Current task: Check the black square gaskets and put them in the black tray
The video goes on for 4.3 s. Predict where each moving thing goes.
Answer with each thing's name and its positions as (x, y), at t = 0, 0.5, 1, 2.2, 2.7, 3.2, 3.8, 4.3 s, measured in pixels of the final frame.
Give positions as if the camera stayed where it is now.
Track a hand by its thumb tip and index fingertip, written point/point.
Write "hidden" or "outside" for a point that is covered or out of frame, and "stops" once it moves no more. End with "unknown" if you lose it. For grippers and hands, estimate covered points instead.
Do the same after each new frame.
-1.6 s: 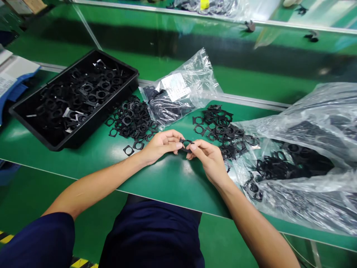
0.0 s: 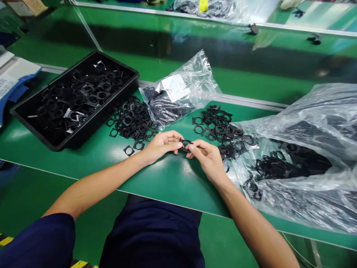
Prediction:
right hand: (187, 143)/(188, 151) (187, 144)/(188, 151) (186, 144)/(188, 151) (189, 144)/(190, 144) (189, 143)/(191, 143) (190, 143)/(193, 140) (191, 140)/(191, 144) (187, 143)/(191, 147)

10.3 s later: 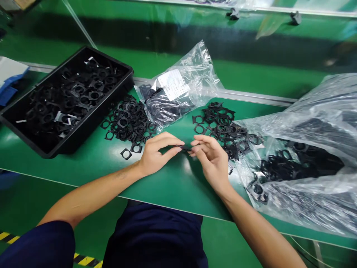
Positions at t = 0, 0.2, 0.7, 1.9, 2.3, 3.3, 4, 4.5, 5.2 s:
left hand: (181, 148)/(184, 145) (183, 147)/(182, 143) (185, 148)/(181, 145) (185, 146)/(183, 144) (185, 152)/(185, 148) (186, 145)/(180, 144) (187, 151)/(185, 146) (185, 147)/(179, 138) (187, 149)/(182, 146)
right hand: (193, 145)/(193, 138) (188, 150)/(189, 150) (189, 149)/(190, 148) (187, 148)/(191, 149) (188, 148)/(192, 148) (187, 147)/(192, 148) (183, 151)/(185, 150) (180, 152)/(185, 150) (184, 149)/(189, 151)

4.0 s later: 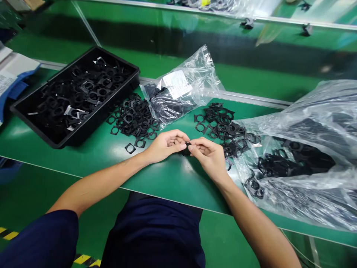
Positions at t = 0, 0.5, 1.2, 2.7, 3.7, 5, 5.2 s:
left hand: (189, 146)/(188, 142) (188, 142)/(182, 135) (190, 144)/(185, 142) (190, 145)/(186, 144) (190, 146)/(185, 145) (188, 141)/(183, 137) (188, 140)/(183, 137)

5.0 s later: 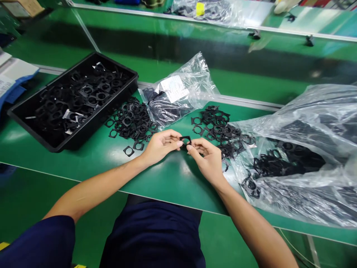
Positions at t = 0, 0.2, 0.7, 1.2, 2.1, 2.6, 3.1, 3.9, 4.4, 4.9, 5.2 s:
left hand: (185, 142)/(181, 139) (185, 141)/(180, 139) (186, 140)/(181, 141) (185, 141)/(181, 142) (187, 142)/(182, 143) (188, 144)/(183, 144) (188, 145)/(183, 144) (186, 141)/(181, 141) (181, 134)/(177, 136) (185, 140)/(180, 140) (184, 141)/(181, 141)

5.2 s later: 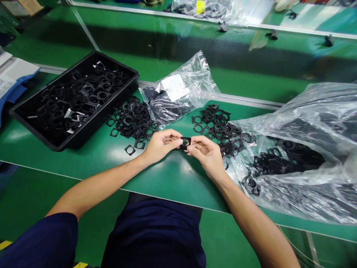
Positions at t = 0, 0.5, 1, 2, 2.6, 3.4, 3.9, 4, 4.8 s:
black square gasket: (186, 144) (189, 144) (191, 150) (191, 145) (190, 143) (188, 147) (188, 147) (188, 147) (186, 150)
left hand: (186, 140)/(182, 140) (187, 145)/(185, 141) (187, 150)/(187, 144) (185, 145)/(186, 145) (185, 145)/(183, 146) (188, 152)/(184, 153) (188, 151)/(184, 153) (188, 151)/(184, 153) (187, 154)/(183, 157)
right hand: (185, 146)/(190, 144) (189, 142)/(191, 143) (189, 147)/(190, 144) (191, 145)/(197, 142) (189, 146)/(195, 142) (188, 143)/(193, 144) (188, 143)/(192, 144) (188, 143)/(192, 144) (183, 148)/(186, 148)

